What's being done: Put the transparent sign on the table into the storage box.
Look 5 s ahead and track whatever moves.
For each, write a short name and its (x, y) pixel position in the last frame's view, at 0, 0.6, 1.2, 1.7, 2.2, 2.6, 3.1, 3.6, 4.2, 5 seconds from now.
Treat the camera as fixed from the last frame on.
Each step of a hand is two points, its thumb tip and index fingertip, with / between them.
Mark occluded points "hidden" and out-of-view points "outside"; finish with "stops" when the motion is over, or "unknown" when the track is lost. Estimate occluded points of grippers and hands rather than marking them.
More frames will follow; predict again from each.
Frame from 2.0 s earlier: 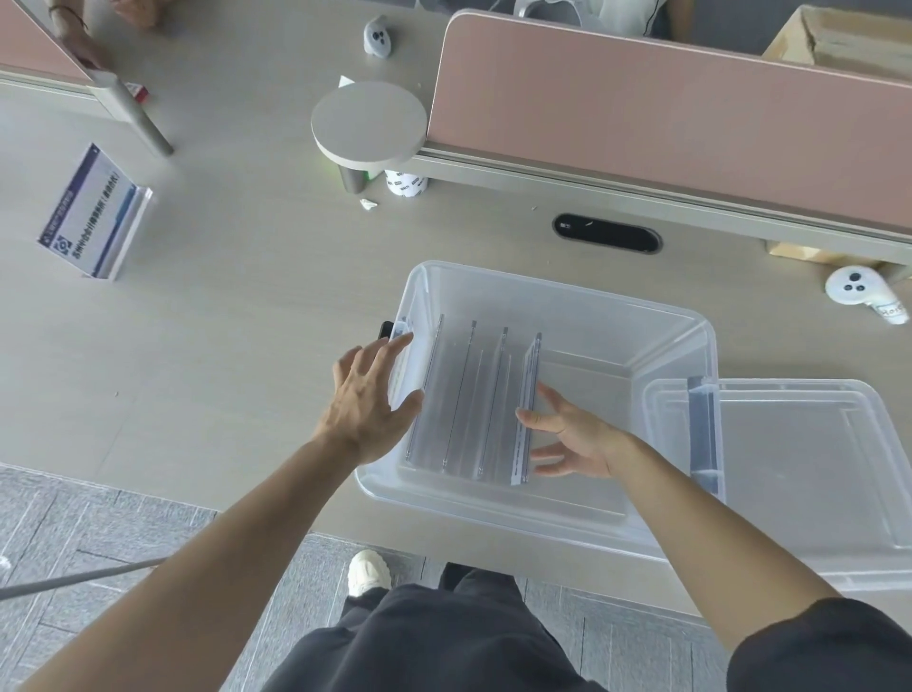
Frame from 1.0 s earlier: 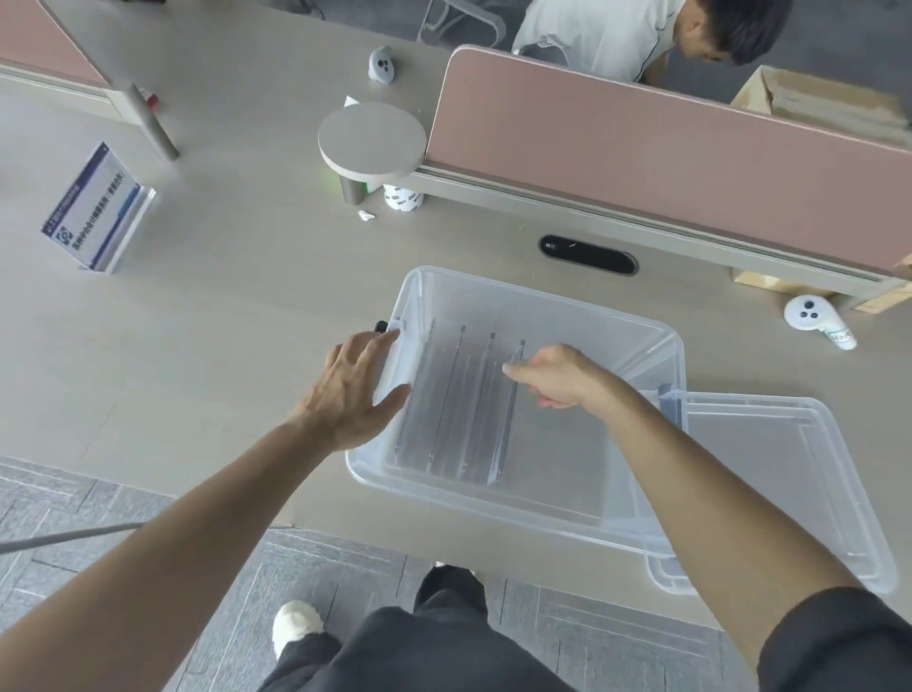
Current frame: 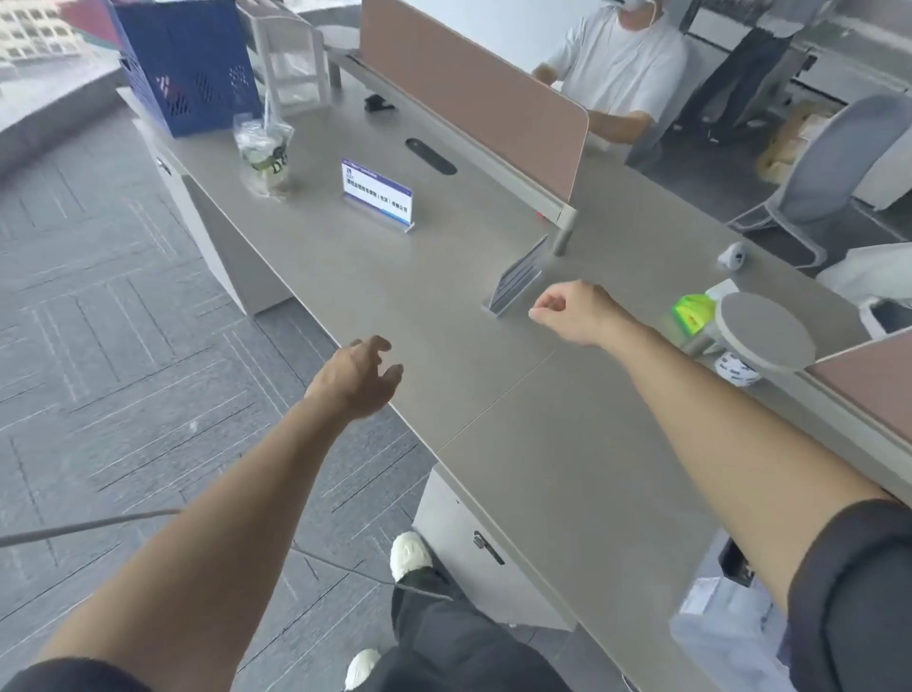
clear acrylic name sign: (517, 278) (519, 276) (522, 277) (553, 255) (660, 358) outside outside outside outside outside
left hand: (399, 364)/(387, 347) (493, 301)/(479, 293) (506, 281)/(507, 290) (526, 266)/(525, 281) (626, 394)/(624, 401) outside/(859, 584) outside outside (801, 547)/(808, 490) (793, 544)/(812, 488)
right hand: (533, 310)/(539, 316) (530, 238)/(550, 236) (534, 241)/(545, 242) (566, 210)/(588, 209) (683, 296)/(703, 300) outside outside outside outside outside

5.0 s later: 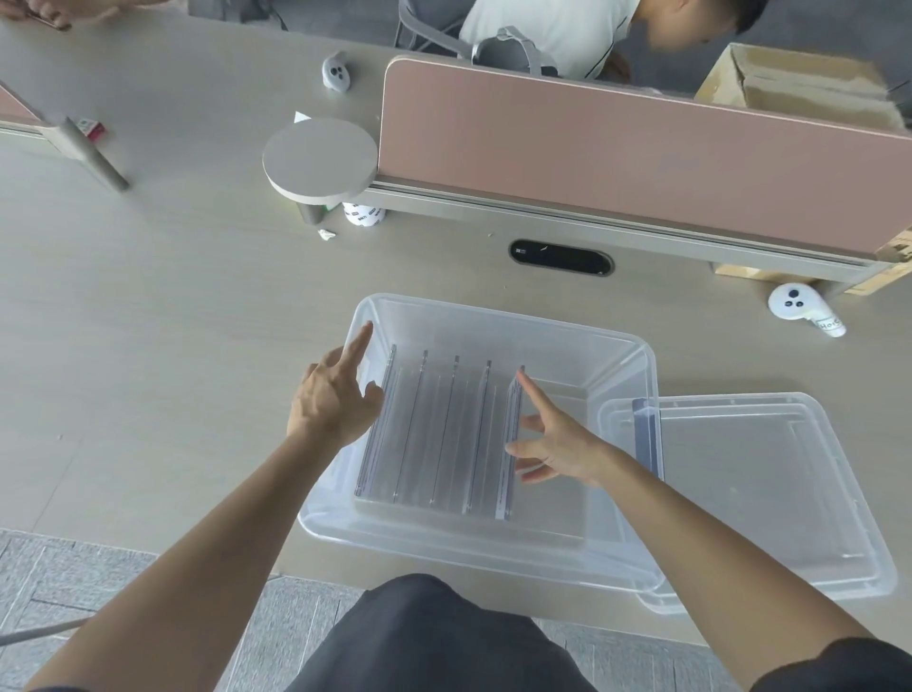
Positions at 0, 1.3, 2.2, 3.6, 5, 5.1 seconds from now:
clear acrylic name sign: (510, 444) hidden hidden hidden (503, 478) (503, 478)
clear acrylic name sign: outside outside outside outside (351, 408) (390, 406)
left hand: (373, 383)/(363, 320) (73, 483)/(82, 466) outside outside (256, 387)/(275, 363) (297, 384)/(318, 358)
right hand: (503, 450)/(513, 367) (184, 389)/(188, 402) outside outside (408, 455)/(472, 438) (425, 442)/(521, 430)

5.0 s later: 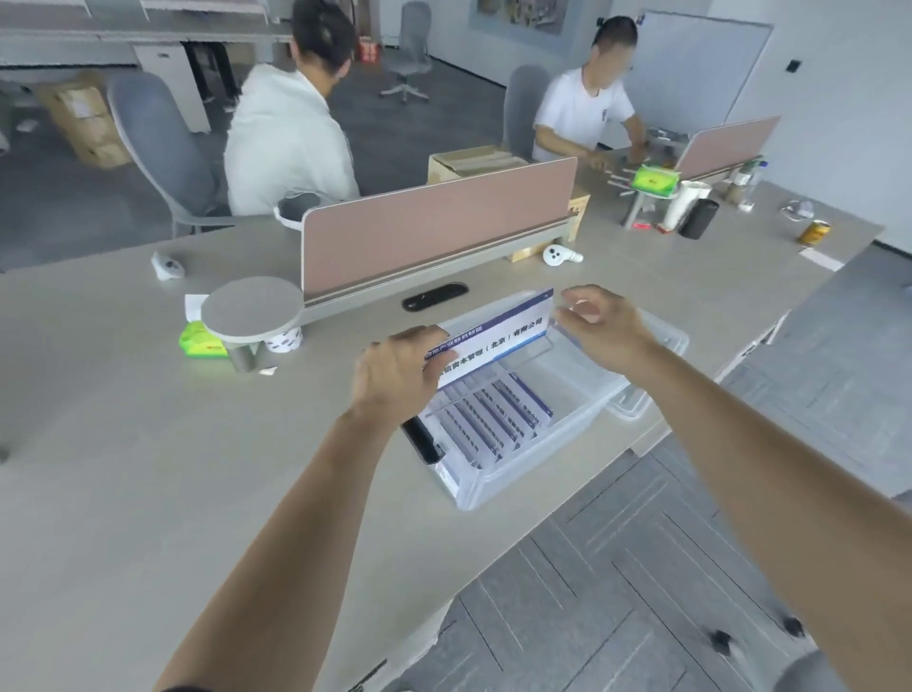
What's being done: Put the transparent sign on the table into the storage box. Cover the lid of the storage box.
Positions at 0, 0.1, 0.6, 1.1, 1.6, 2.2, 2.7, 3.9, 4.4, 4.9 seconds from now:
clear acrylic name sign: (492, 340) (509, 324) (609, 302) (571, 298) (546, 364) (530, 380) (522, 391) (528, 377) (521, 359) (521, 359)
clear plastic box lid: (644, 364) (644, 364) (644, 364) (644, 364) (644, 364) (644, 364) (644, 364) (644, 364) (644, 364) (617, 360)
left hand: (453, 351)/(442, 344) (471, 334)/(463, 326) (602, 316)/(598, 308) (613, 326)/(551, 302) (569, 378)/(567, 379) (567, 384)/(543, 382) (559, 377)/(492, 364) (536, 364)/(500, 361) (592, 301)/(583, 296) (592, 311)/(557, 312)
right hand: (550, 308)/(556, 298) (557, 290)/(567, 285) (628, 258)/(638, 237) (569, 252)/(556, 238) (520, 322)/(510, 321) (507, 339)/(499, 348) (499, 342)/(493, 352) (504, 320)/(523, 329) (595, 270)/(611, 281) (603, 296)/(593, 288)

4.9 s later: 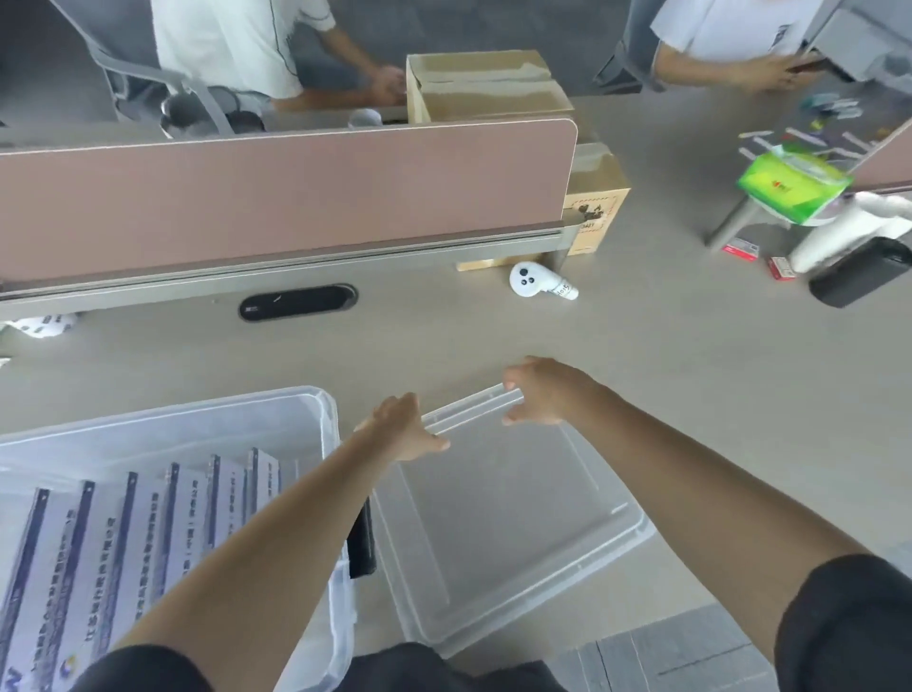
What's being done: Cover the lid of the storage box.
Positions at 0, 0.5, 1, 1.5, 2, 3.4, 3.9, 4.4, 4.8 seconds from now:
clear plastic box lid: (502, 514) (506, 505) (514, 492) (535, 411) (554, 502) outside outside (86, 618) (103, 597)
left hand: (452, 444)/(414, 411) (450, 457)/(414, 409) (460, 427)/(436, 388) (492, 368)/(487, 322) (475, 529)/(489, 487) outside outside outside outside
right hand: (502, 415)/(508, 383) (501, 419)/(498, 378) (517, 403)/(526, 366) (566, 354)/(577, 308) (618, 550)/(625, 521) outside outside outside outside

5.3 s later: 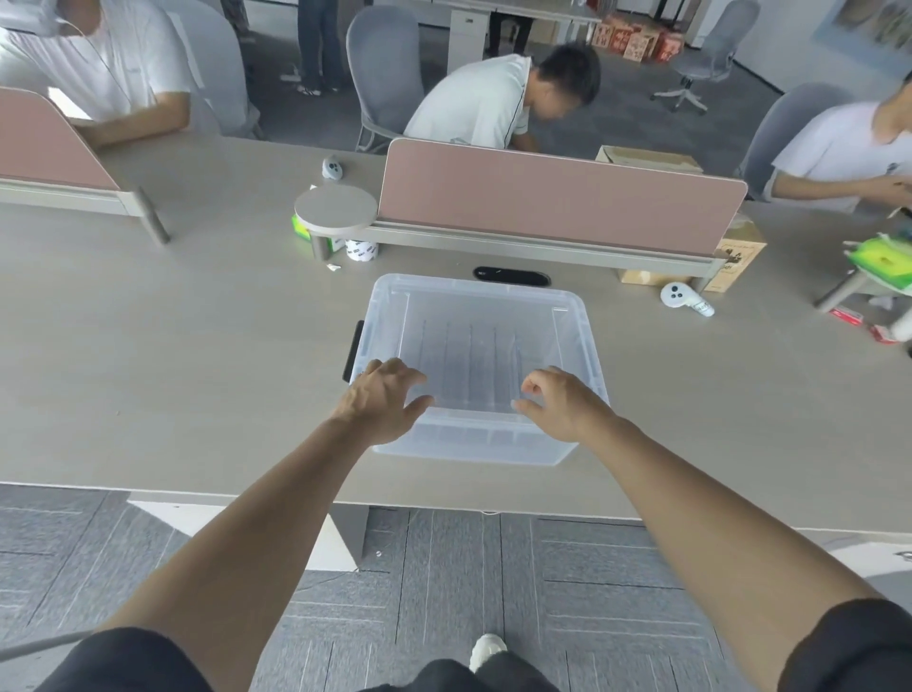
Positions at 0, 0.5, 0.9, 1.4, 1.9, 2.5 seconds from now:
left hand: (429, 396)/(423, 378) (464, 345)/(450, 310) (478, 341)/(461, 305) (464, 327)/(446, 304) (398, 318)/(355, 333) (424, 312)/(357, 338)
right hand: (515, 402)/(528, 398) (502, 340)/(514, 314) (489, 339)/(500, 307) (496, 332)/(507, 308) (566, 326)/(592, 342) (530, 324)/(583, 338)

